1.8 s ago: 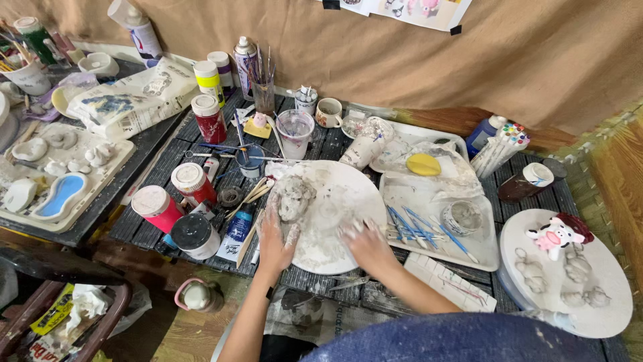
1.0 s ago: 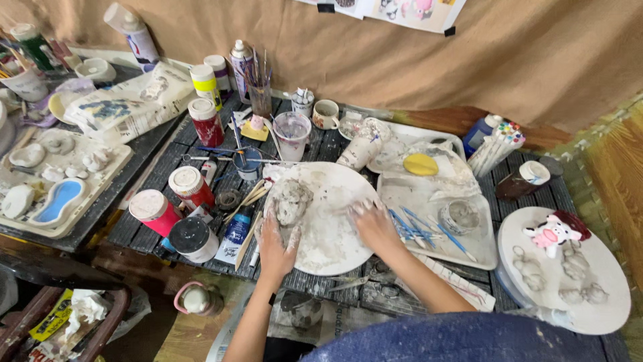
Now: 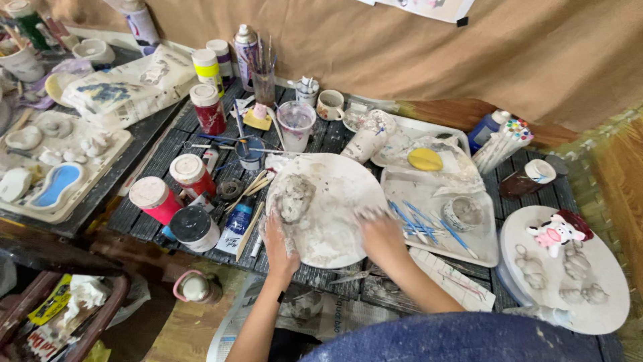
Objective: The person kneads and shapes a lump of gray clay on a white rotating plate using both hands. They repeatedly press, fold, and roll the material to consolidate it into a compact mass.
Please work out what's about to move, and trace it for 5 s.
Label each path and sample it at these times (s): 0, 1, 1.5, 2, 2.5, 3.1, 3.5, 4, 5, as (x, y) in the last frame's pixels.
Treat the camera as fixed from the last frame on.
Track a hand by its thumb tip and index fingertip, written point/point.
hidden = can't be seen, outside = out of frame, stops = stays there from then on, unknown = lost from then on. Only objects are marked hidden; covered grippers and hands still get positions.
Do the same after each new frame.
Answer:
lump of gray clay: (294, 197) (291, 206) (291, 205) (288, 210) (295, 202) (290, 188) stops
flat wooden sculpting stick: (353, 219) (317, 225) (304, 222) (337, 224) (340, 230) hidden hidden hidden hidden
left hand: (290, 227)/(274, 203) (305, 237)/(273, 213) (299, 235)/(273, 214) (305, 240)/(269, 211) (308, 221)/(285, 191) (320, 239)/(289, 211) (297, 233)/(273, 207) (291, 233)/(271, 206) (265, 236)/(257, 209)
right hand: (366, 231)/(355, 217) (332, 234)/(321, 219) (322, 238)/(316, 229) (345, 232)/(343, 223) (346, 242)/(344, 232) (361, 179)/(354, 171) (349, 184)/(344, 175) (352, 235)/(345, 220) (302, 224)/(298, 216)

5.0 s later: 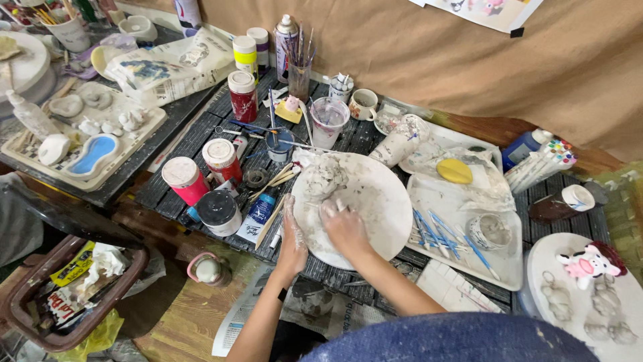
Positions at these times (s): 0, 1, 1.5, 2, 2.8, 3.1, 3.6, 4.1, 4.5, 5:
lump of gray clay: (325, 178) (325, 178) (324, 204) (325, 201) (326, 203) (326, 203) (328, 205) (352, 213) stops
flat wooden sculpting stick: hidden (365, 242) (341, 221) (386, 229) (373, 251) (382, 230) (396, 196) stops
left hand: (296, 227)/(289, 199) (337, 241)/(304, 205) (328, 229)/(305, 202) (327, 235)/(303, 204) (348, 246)/(352, 233) (339, 232)/(304, 191) (330, 228)/(307, 189) (348, 236)/(299, 189) (361, 266)/(376, 244) (366, 276)/(390, 251)
right hand: (331, 220)/(327, 211) (363, 250)/(361, 234) (343, 232)/(342, 226) (380, 235)/(379, 221) (365, 259)/(365, 248) (388, 237)/(390, 223) (357, 244)/(365, 223) (356, 259)/(359, 242) (356, 277)/(357, 264) (362, 307)/(377, 296)

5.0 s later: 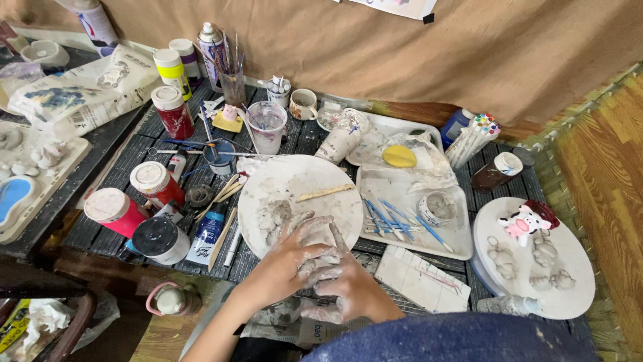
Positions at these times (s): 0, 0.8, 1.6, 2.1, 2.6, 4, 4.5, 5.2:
lump of gray clay: (277, 218) (277, 218) (277, 218) (284, 228) (285, 232) (271, 237) (291, 228) (288, 222)
left hand: (310, 278)/(330, 249) (301, 275)/(325, 256) (285, 260)/(247, 227) (295, 254)/(272, 226) (295, 249)/(276, 231) (251, 249)/(246, 234) (281, 234)/(266, 210) (281, 216)/(284, 205)
right hand: (308, 311)/(323, 296) (330, 330)/(341, 309) (311, 254)/(315, 263) (298, 252)/(313, 218) (301, 249)/(311, 222) (280, 217)/(270, 199) (317, 204)/(309, 196) (298, 211)/(295, 213)

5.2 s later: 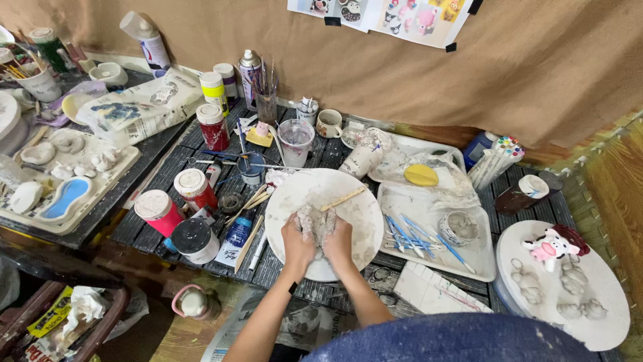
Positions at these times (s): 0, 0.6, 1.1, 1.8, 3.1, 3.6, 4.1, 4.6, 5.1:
left hand: (309, 221)/(312, 212) (229, 245)/(266, 208) (328, 251)/(327, 238) (334, 255)/(331, 247) (301, 248)/(286, 213) (262, 236)/(319, 212) (268, 243)/(335, 228) (239, 246)/(289, 224) (233, 243)/(275, 228)
right hand: (324, 219)/(321, 221) (408, 223)/(378, 199) (403, 228)/(368, 207) (370, 236)/(369, 220) (384, 234)/(373, 210) (330, 258)/(330, 245) (334, 263)/(346, 235) (334, 249)/(352, 218) (314, 256)/(340, 224)

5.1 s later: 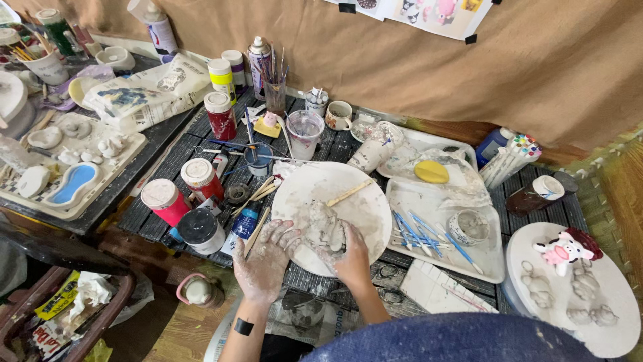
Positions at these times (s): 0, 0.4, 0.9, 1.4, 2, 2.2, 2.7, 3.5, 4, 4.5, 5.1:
lump of gray clay: (323, 227) (320, 228) (330, 225) (330, 225) (328, 229) (326, 229) (325, 223) (322, 214) stops
left hand: (237, 237)/(280, 222) (236, 238)/(283, 216) (256, 246)/(313, 217) (277, 263)/(312, 211) (325, 255)/(303, 226) (329, 250)/(306, 218) (326, 238)/(311, 219) (320, 240)/(307, 212) (355, 260)/(348, 253) (334, 262)/(337, 244) (336, 242)/(334, 232)
right hand: (319, 250)/(345, 219) (317, 248)/(342, 221) (310, 275)/(315, 252) (315, 272)/(316, 253) (328, 254)/(351, 223) (334, 251)/(351, 224) (343, 240)/(346, 222) (334, 260)/(343, 229) (329, 274)/(328, 250) (337, 286)/(330, 270) (320, 282)/(322, 260)

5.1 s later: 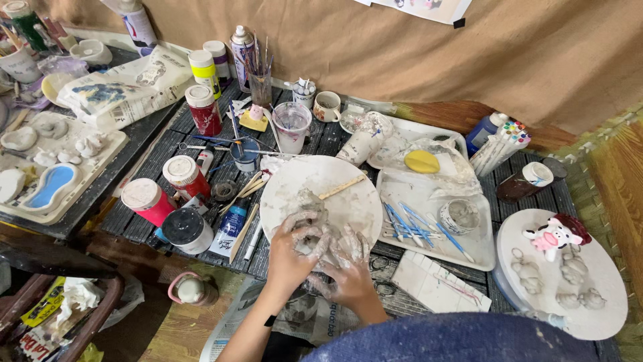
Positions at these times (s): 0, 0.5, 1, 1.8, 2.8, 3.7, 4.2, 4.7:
lump of gray clay: (310, 214) (310, 214) (310, 214) (310, 214) (314, 220) (315, 220) (321, 224) (324, 224)
left hand: (325, 240)/(322, 230) (324, 240)/(320, 230) (321, 267)/(331, 250) (324, 266)/(325, 246) (308, 231)/(291, 213) (299, 248)/(290, 225) (305, 250)/(298, 229) (315, 246)/(305, 230)
right hand: (311, 280)/(313, 258) (315, 274)/(316, 252) (317, 272)/(323, 253) (315, 267)/(320, 259) (333, 240)/(344, 223) (336, 247)/(349, 224) (326, 251)/(353, 218) (341, 238)/(348, 218)

